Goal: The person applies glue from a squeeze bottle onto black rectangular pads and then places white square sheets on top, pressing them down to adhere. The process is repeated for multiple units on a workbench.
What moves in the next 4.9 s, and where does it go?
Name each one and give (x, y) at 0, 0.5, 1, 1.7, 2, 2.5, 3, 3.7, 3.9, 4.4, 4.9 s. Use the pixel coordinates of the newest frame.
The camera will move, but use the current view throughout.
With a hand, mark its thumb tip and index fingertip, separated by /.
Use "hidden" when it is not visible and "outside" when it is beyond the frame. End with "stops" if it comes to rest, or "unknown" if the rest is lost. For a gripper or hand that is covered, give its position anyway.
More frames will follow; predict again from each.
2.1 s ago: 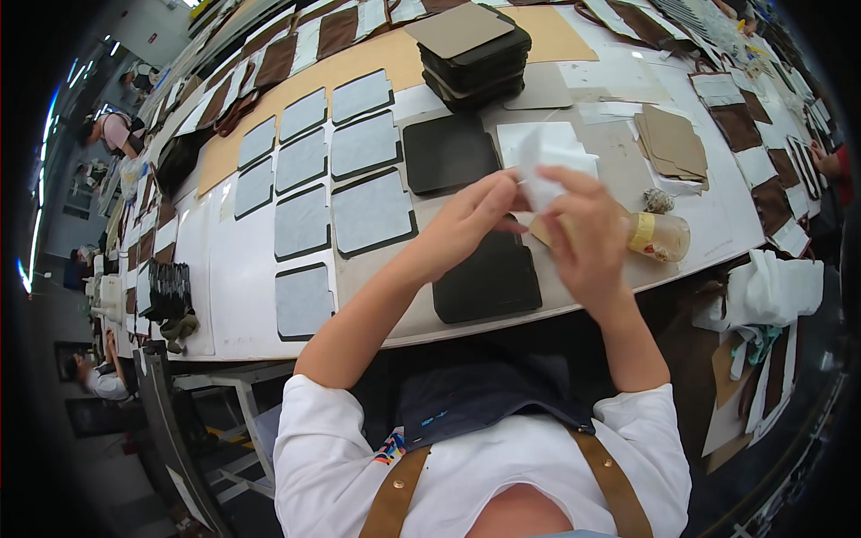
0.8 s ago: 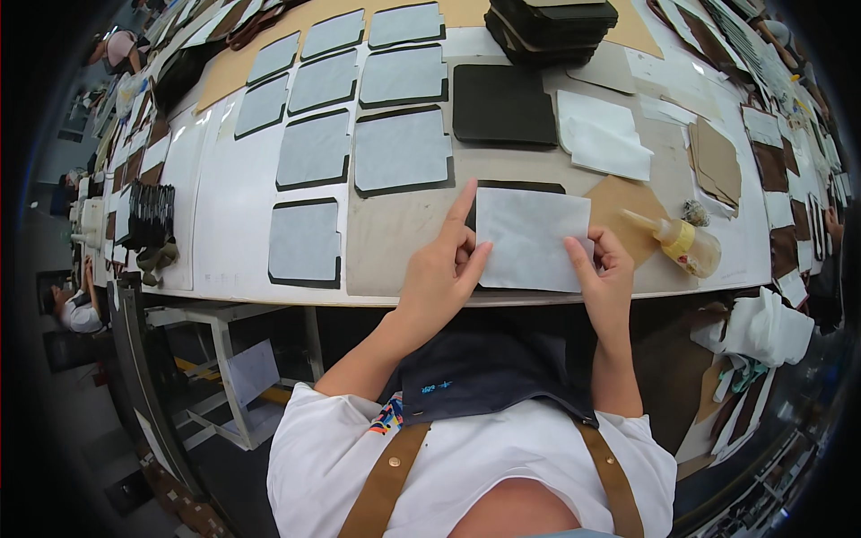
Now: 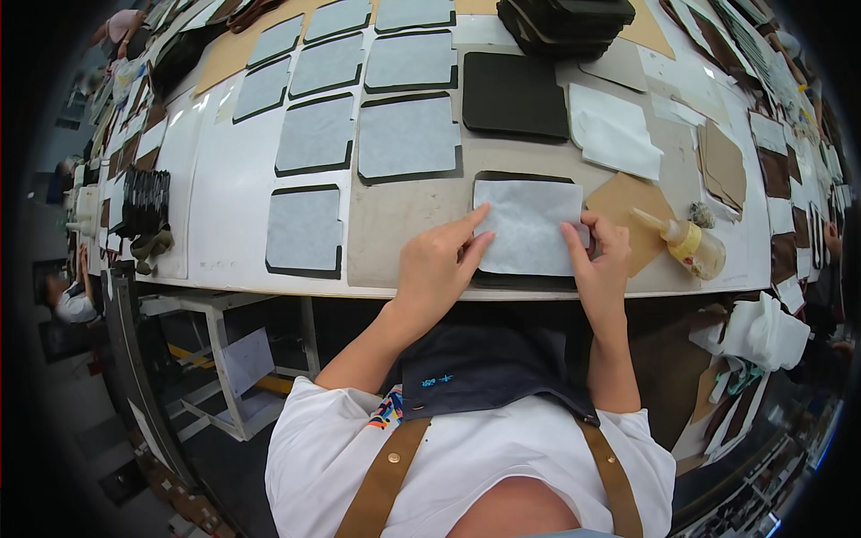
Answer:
left hand: (487, 238)/(484, 209) (486, 241)/(484, 207) (484, 241)/(482, 207) (507, 244)/(508, 203) (493, 238)/(492, 203) (482, 222)/(486, 196) (445, 239)/(486, 228) (442, 249)/(473, 248) (439, 249)/(470, 248) (465, 254)/(496, 251) (521, 275)/(539, 240)
right hand: (565, 228)/(573, 223) (567, 229)/(571, 208) (566, 232)/(569, 212) (568, 233)/(570, 211) (569, 234)/(573, 212) (558, 224)/(550, 197) (570, 253)/(555, 231) (524, 275)/(516, 247) (519, 297)/(510, 271) (598, 263)/(590, 246) (584, 273)/(578, 259)

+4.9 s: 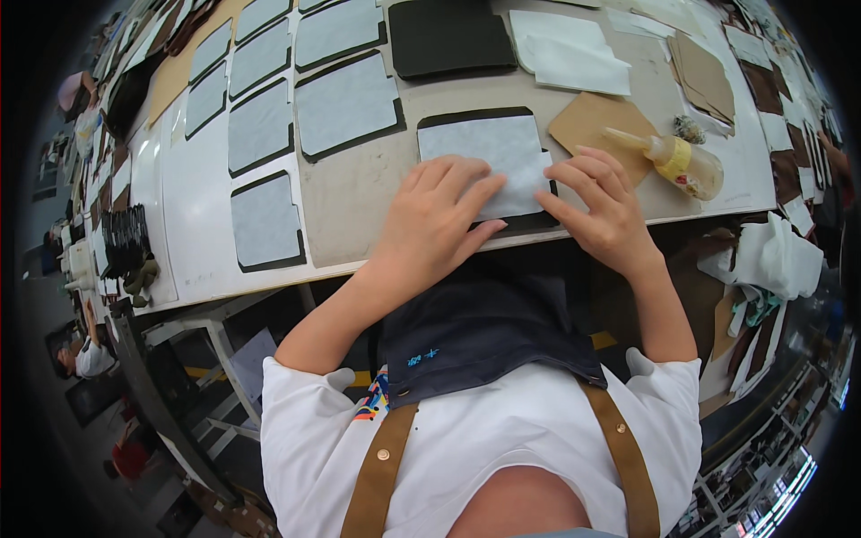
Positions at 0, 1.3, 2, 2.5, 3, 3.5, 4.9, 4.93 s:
white square sheet: (484, 167) (484, 170) (484, 169) (484, 171) (483, 169) (485, 169) (446, 169) (421, 150)
black rectangular pad: (484, 171) (484, 171) (484, 171) (484, 171) (484, 171) (484, 171) (447, 172) (421, 153)
left hand: (492, 222)/(502, 180) (450, 257)/(456, 221) (458, 224)/(452, 176) (433, 183)/(431, 139) (463, 260)/(471, 200) (453, 282)/(452, 236) (381, 170)/(375, 169) (363, 162)/(356, 158)
right hand: (564, 209)/(552, 194) (573, 238)/(552, 225) (518, 229)/(528, 141) (507, 204)/(517, 117) (515, 256)/(513, 173) (563, 226)/(563, 215) (551, 245)/(548, 239) (555, 233)/(552, 227)

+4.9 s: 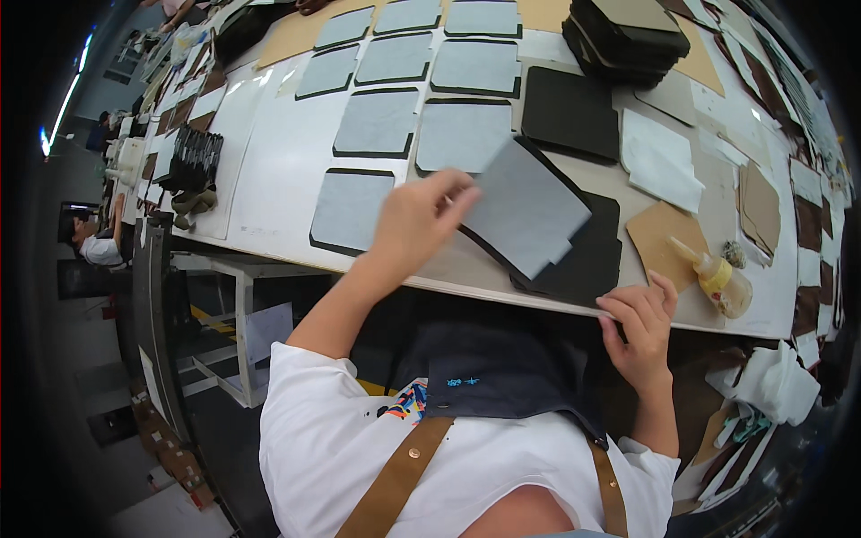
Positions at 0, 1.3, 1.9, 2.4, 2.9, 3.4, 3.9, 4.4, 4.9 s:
white square sheet: (526, 206) (308, 129) stops
black rectangular pad: (526, 208) (308, 130) stops
glue squeeze bottle with yellow tape: (722, 284) (720, 286) (763, 300) (705, 297) (683, 280) (679, 282) (658, 275) (614, 259) (632, 218)
left hand: (470, 196)/(463, 189) (488, 165)/(506, 148) (623, 292)/(631, 252) (511, 216)/(508, 208) (473, 218)/(463, 222) (474, 216)/(468, 216) stops
right hand: (605, 312)/(606, 306) (735, 295)/(734, 286) (768, 334)/(768, 316) (703, 321)/(740, 289) (672, 298)/(727, 278) (671, 299)/(723, 277) (638, 293)/(704, 268) (589, 284)/(666, 246) (644, 245)/(685, 184)

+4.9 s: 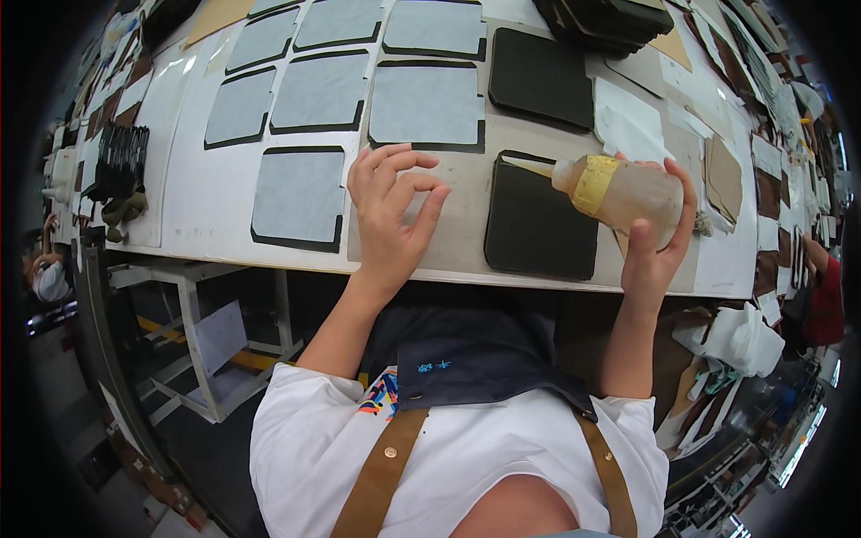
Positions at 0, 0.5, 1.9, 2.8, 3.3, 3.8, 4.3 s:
glue squeeze bottle with yellow tape: (622, 195) (612, 173) (687, 196) (685, 234) (686, 253) (679, 254) (674, 280)
left hand: (443, 191)/(437, 192) (444, 188)/(438, 185) (434, 183)/(429, 183) (429, 179)/(427, 181) unknown
right hand: (634, 223)/(669, 162) (627, 192)/(650, 130) (713, 214)/(715, 168) (700, 268)/(719, 195) (698, 292)/(720, 211) (696, 293)/(712, 212) (696, 317)/(705, 236)

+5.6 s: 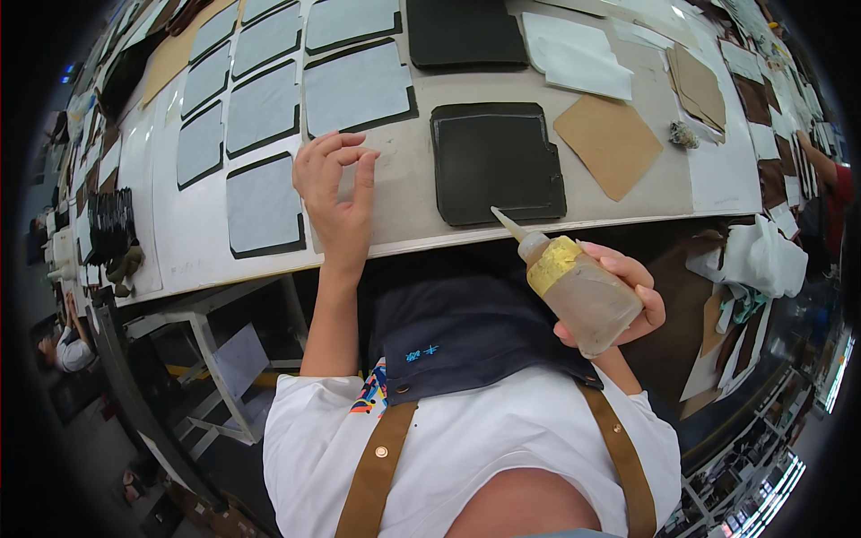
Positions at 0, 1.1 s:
glue squeeze bottle with yellow tape: (580, 291) (678, 166)
right hand: (538, 332)/(644, 292) (705, 177)/(709, 172)

